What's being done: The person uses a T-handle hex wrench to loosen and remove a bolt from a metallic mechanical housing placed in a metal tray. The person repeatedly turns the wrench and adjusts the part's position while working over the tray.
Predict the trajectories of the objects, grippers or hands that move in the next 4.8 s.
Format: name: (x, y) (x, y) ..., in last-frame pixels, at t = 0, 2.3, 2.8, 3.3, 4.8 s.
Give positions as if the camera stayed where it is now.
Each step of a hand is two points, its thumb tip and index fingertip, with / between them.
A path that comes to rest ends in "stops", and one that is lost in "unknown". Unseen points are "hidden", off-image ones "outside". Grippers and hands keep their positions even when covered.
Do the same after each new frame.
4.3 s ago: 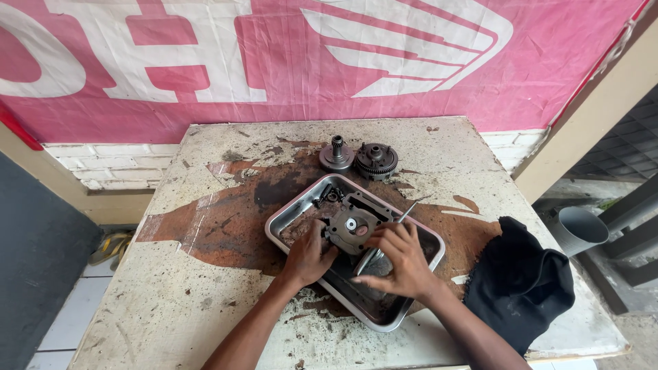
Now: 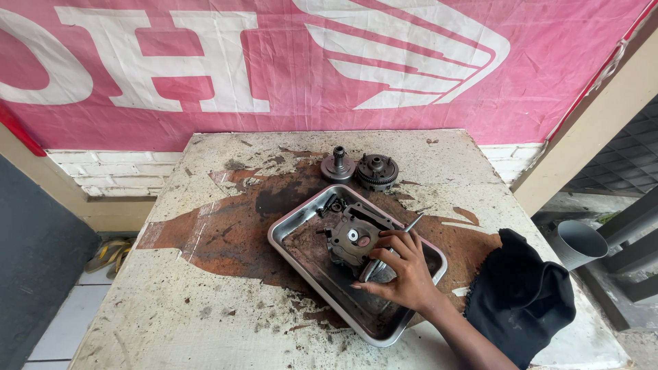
metal T-handle wrench: (391, 250) (385, 251) (389, 250) (386, 252) (402, 234)
right hand: (354, 289)/(370, 260) (350, 289)/(366, 261) (354, 289)/(368, 261) (352, 289)/(367, 261) (370, 269)/(384, 244)

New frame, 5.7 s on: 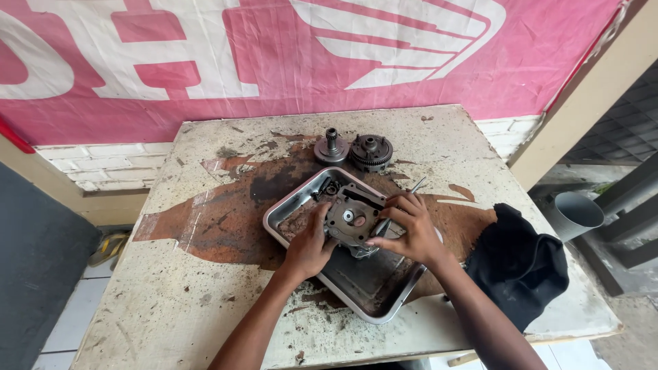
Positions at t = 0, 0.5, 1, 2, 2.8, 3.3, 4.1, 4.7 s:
metal T-handle wrench: (396, 211) (396, 210) (388, 222) (383, 228) (386, 230) (385, 229) (391, 218) (397, 212)
right hand: (361, 249)/(376, 223) (363, 244)/(380, 220) (355, 260)/(370, 234) (355, 268)/(368, 240) (352, 270)/(366, 243) (351, 266)/(367, 240) (360, 254)/(372, 230) (365, 239)/(380, 220)

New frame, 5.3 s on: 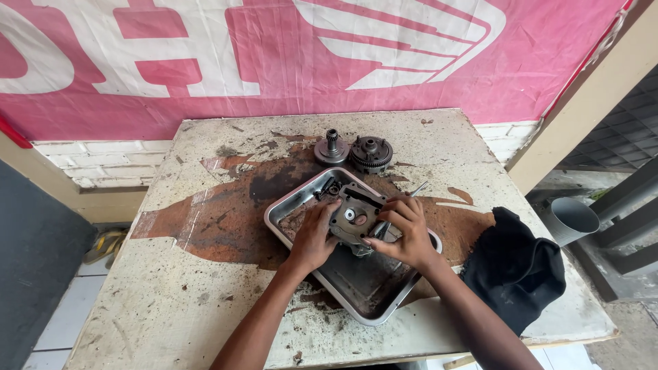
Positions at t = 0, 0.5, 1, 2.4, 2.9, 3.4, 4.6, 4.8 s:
metal T-handle wrench: (394, 214) (390, 217) (384, 226) (382, 229) (399, 212) (401, 212) (397, 215) (390, 226)
left hand: (334, 237)/(340, 201) (335, 237)/(342, 202) (329, 236)/(344, 202) (334, 237)/(341, 201) (338, 236)/(343, 200) (338, 236)/(344, 201) (336, 236)/(350, 210) (335, 236)/(350, 212)
right hand: (360, 244)/(376, 226) (358, 252)/(372, 230) (353, 265)/(365, 239) (352, 269)/(363, 241) (365, 242)/(379, 222) (368, 246)/(380, 223) (366, 248)/(377, 226) (359, 265)/(372, 241)

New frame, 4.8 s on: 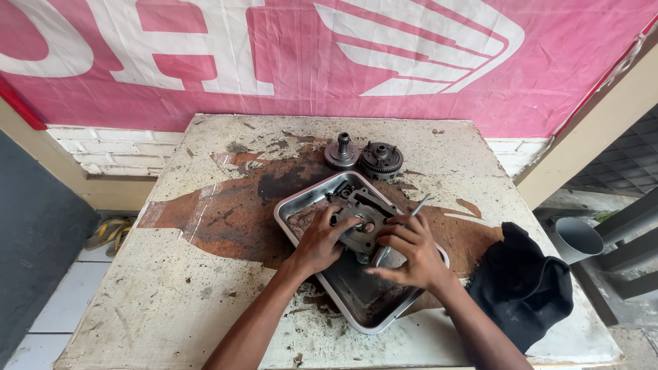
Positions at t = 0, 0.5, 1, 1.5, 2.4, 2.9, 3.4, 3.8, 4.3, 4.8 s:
right hand: (364, 269)/(378, 246) (364, 268)/(378, 244) (361, 266)/(376, 243) (362, 265)/(377, 242) (371, 255)/(385, 234) (364, 259)/(380, 238) (360, 268)/(376, 244) (369, 255)/(385, 234) (370, 253)/(385, 232) (367, 260)/(381, 236)

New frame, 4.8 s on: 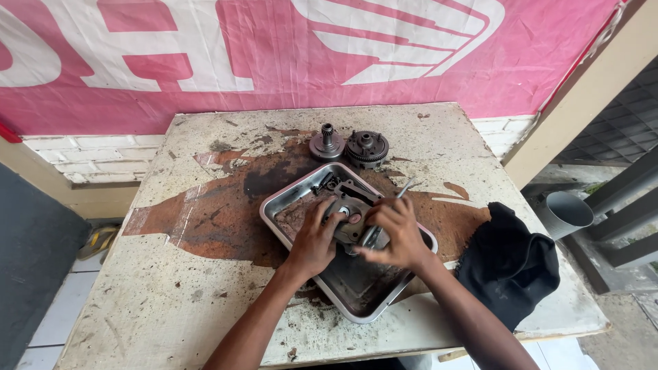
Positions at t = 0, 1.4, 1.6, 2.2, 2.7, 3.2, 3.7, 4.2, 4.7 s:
metal T-handle wrench: (385, 216) (383, 227) (374, 231) (374, 230) (378, 230) (383, 225) (392, 218) (396, 213) (396, 211)
right hand: (354, 254)/(367, 229) (347, 266)/(362, 242) (343, 274)/(356, 246) (344, 279)/(354, 248) (349, 274)/(360, 247) (349, 267)/(364, 243) (354, 252)/(369, 230) (362, 245)/(377, 226) (363, 238)/(377, 220)

